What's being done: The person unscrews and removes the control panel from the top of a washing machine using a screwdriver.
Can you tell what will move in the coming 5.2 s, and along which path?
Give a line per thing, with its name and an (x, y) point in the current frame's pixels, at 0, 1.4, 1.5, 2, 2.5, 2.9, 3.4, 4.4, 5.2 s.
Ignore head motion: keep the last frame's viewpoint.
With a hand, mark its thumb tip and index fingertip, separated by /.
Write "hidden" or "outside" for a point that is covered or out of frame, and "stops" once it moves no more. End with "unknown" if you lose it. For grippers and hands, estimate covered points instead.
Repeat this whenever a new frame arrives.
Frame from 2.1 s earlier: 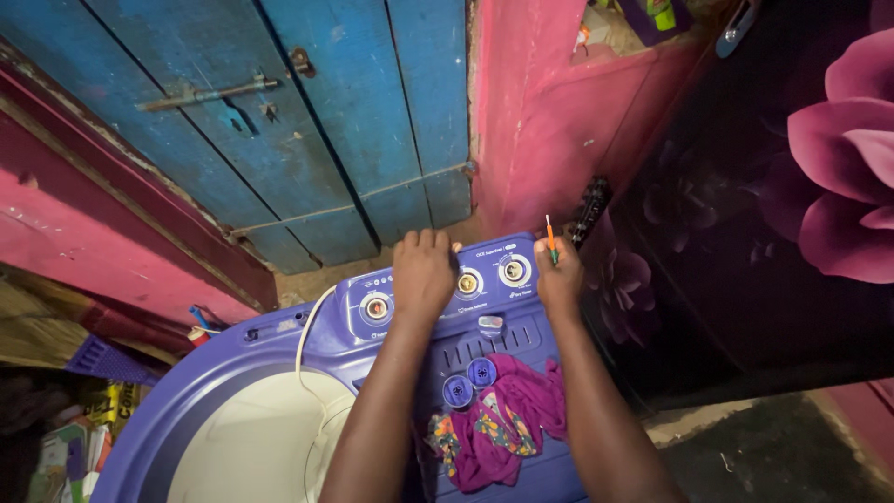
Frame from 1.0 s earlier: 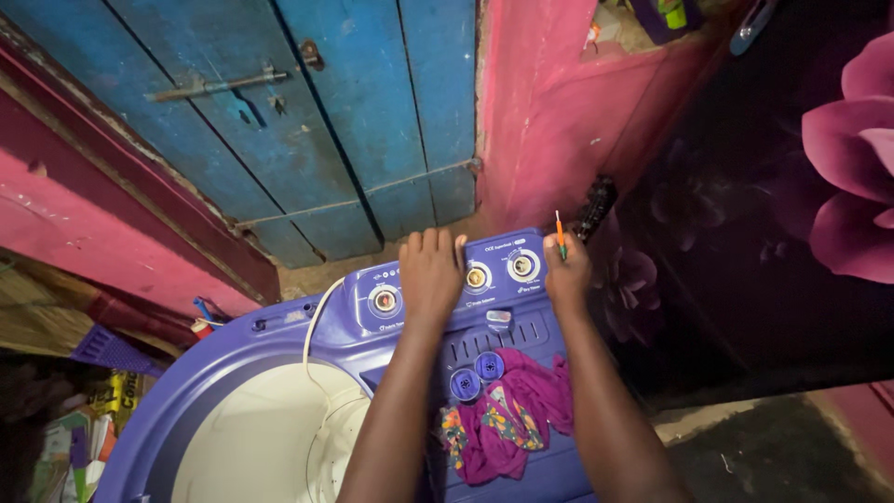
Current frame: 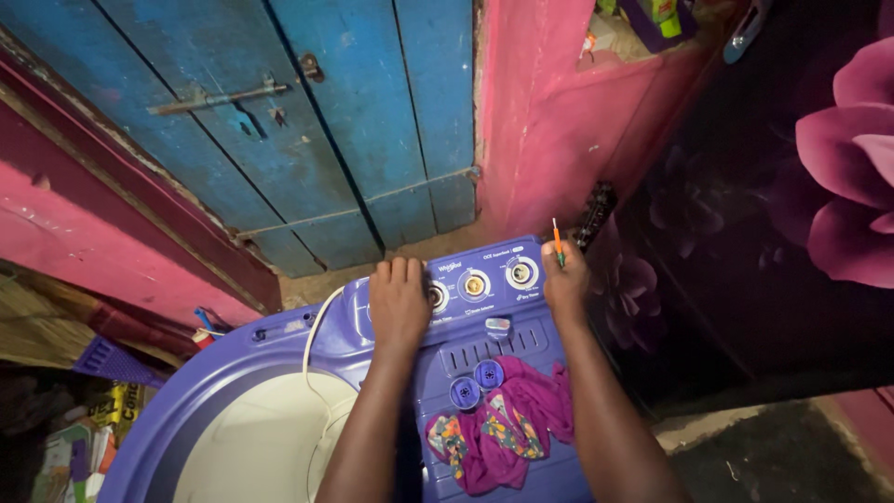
left hand: (428, 274)/(420, 269) (411, 255)/(402, 265) (408, 257)/(401, 266) (401, 268)/(394, 269) (374, 282)/(357, 296) (357, 277)/(354, 293) (359, 297)/(349, 299) (366, 305)/(361, 296) (357, 298)/(355, 301)

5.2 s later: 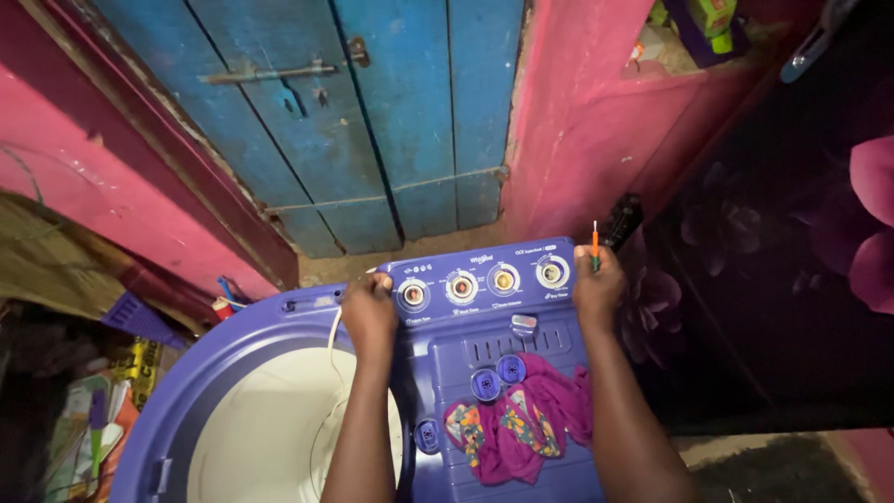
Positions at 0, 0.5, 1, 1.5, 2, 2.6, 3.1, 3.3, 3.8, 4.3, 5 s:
left hand: (385, 278)/(383, 280) (383, 281)/(380, 283) (385, 282)/(382, 281) (385, 284)/(383, 285) (389, 283)/(381, 286) (390, 289)/(380, 287) (390, 290)/(374, 285) (388, 291)/(375, 287) (433, 277)/(426, 251) (434, 261)/(427, 259) (458, 269)/(460, 257)

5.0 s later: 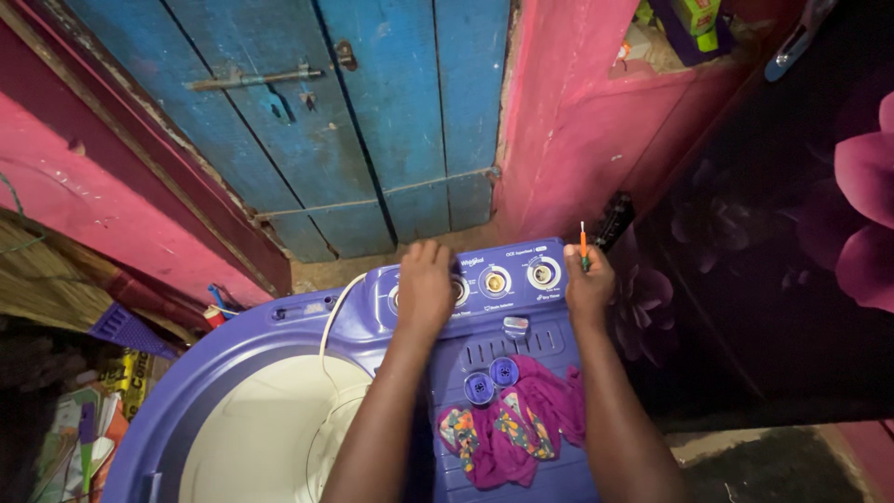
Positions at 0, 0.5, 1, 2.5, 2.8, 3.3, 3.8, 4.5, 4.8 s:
orange-handled screwdriver: (584, 246) (583, 245) (579, 247) (581, 246) (582, 247) (582, 249) (582, 247) (538, 238) (463, 237)
left hand: (449, 273)/(450, 261) (484, 238)/(472, 241) (470, 242)/(454, 251) (466, 234)/(456, 244) (459, 246)/(450, 254) (458, 238)/(449, 248) (457, 244)/(449, 251) (408, 285)/(392, 260) (413, 287)/(397, 262)
right hand: (567, 247)/(567, 252) (569, 247)/(571, 255) (568, 247)/(570, 253) (569, 248)/(571, 255) (570, 248)/(572, 255) (570, 249)/(572, 262) (571, 248)/(573, 261) (547, 242)/(546, 229) (473, 233)/(462, 231)

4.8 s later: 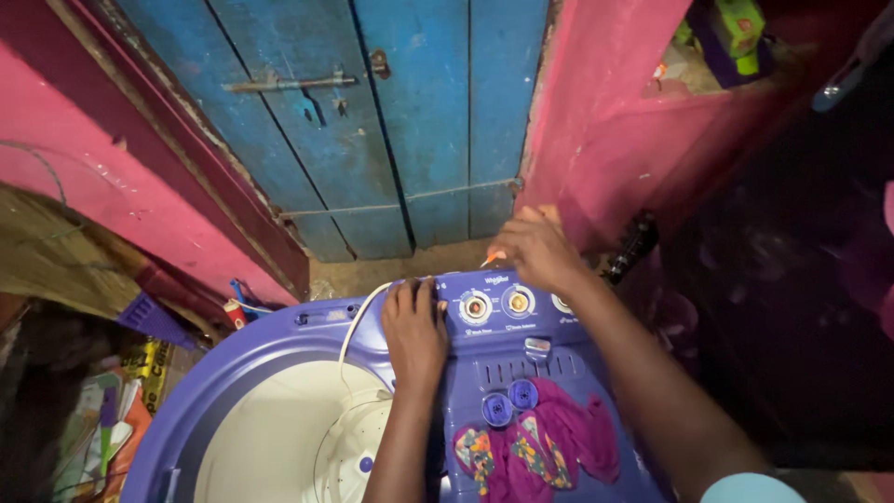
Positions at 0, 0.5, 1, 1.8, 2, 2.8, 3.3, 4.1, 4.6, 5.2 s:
orange-handled screwdriver: (496, 256) (487, 261) (491, 250) (472, 248) (469, 255) (466, 255) (465, 255) hidden hidden (457, 255)
right hand: (506, 252)/(495, 250) (493, 257)/(488, 259) (483, 274)/(487, 264) (461, 270)/(471, 262) (451, 276)/(463, 267) (455, 261)/(460, 255) (458, 270)/(466, 266) (442, 268)/(448, 265) (442, 268)/(446, 261) (456, 268)/(461, 262)

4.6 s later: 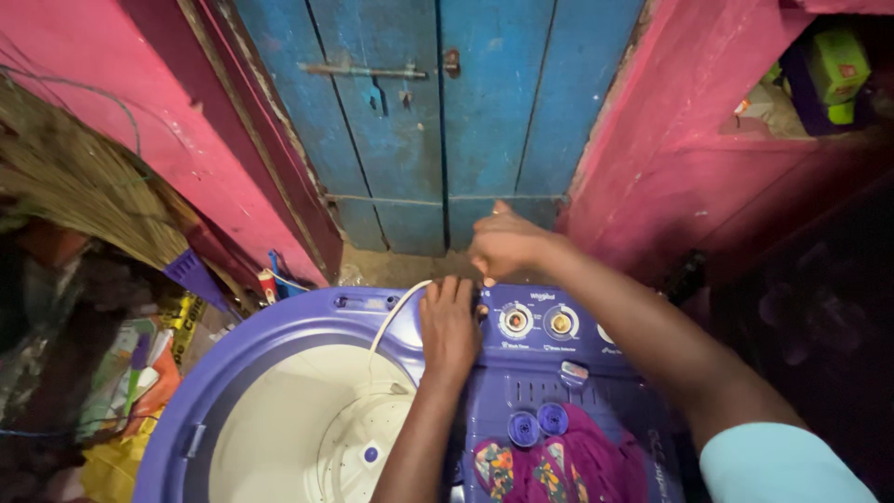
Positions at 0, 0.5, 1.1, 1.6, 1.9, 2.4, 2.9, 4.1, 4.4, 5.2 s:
orange-handled screwdriver: hidden (506, 268) (516, 271) (515, 264) (511, 267) (514, 240) (520, 255) (595, 288) (576, 284) (563, 276)
left hand: (483, 310)/(472, 287) (486, 311)/(476, 285) (480, 312)/(484, 286) (481, 314)/(481, 288) (486, 316)/(479, 291) (489, 315)/(480, 288) (495, 318)/(482, 285) (504, 296)/(500, 277) (504, 306)/(514, 286) (520, 298)/(513, 286)
right hand: (488, 277)/(494, 271) (502, 280)/(508, 275) (512, 276)/(512, 272) (505, 280)/(510, 277) (502, 293)/(511, 283) (503, 288)/(502, 284) (511, 273)/(516, 266) (578, 288)/(586, 284) (560, 287)/(565, 284) (560, 289)/(558, 285)

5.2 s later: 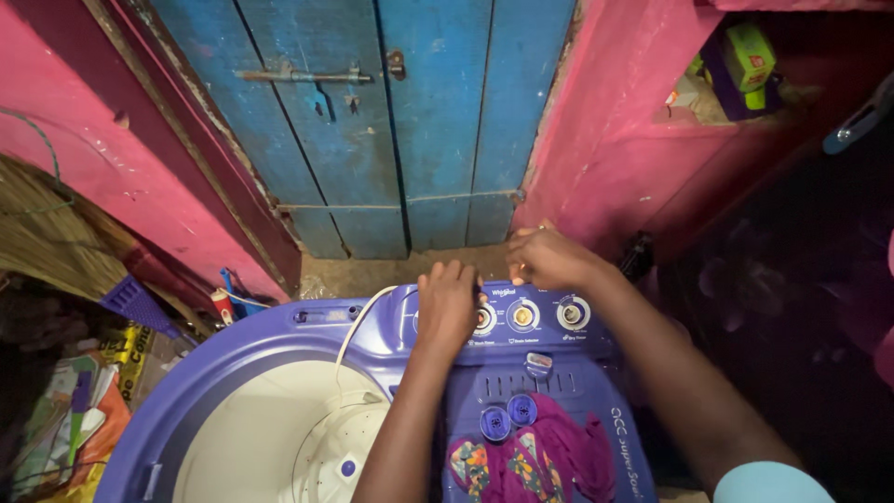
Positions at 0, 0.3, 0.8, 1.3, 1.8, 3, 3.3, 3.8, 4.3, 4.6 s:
orange-handled screwdriver: (522, 267) (505, 272) (583, 273) (609, 317) stops
left hand: (484, 294)/(476, 283) (481, 301)/(479, 282) (481, 294)/(477, 287) (482, 295)/(478, 290) (408, 322)/(391, 330) (402, 328)/(392, 324) stops
right hand: (522, 280)/(519, 276) (503, 283)/(497, 274) (575, 288)/(581, 279) (587, 314)/(591, 310) (589, 320)/(597, 307) (589, 312)/(597, 302) (588, 315)/(594, 306) (594, 327)/(602, 318) (588, 316)/(596, 304) (589, 321)/(598, 312)

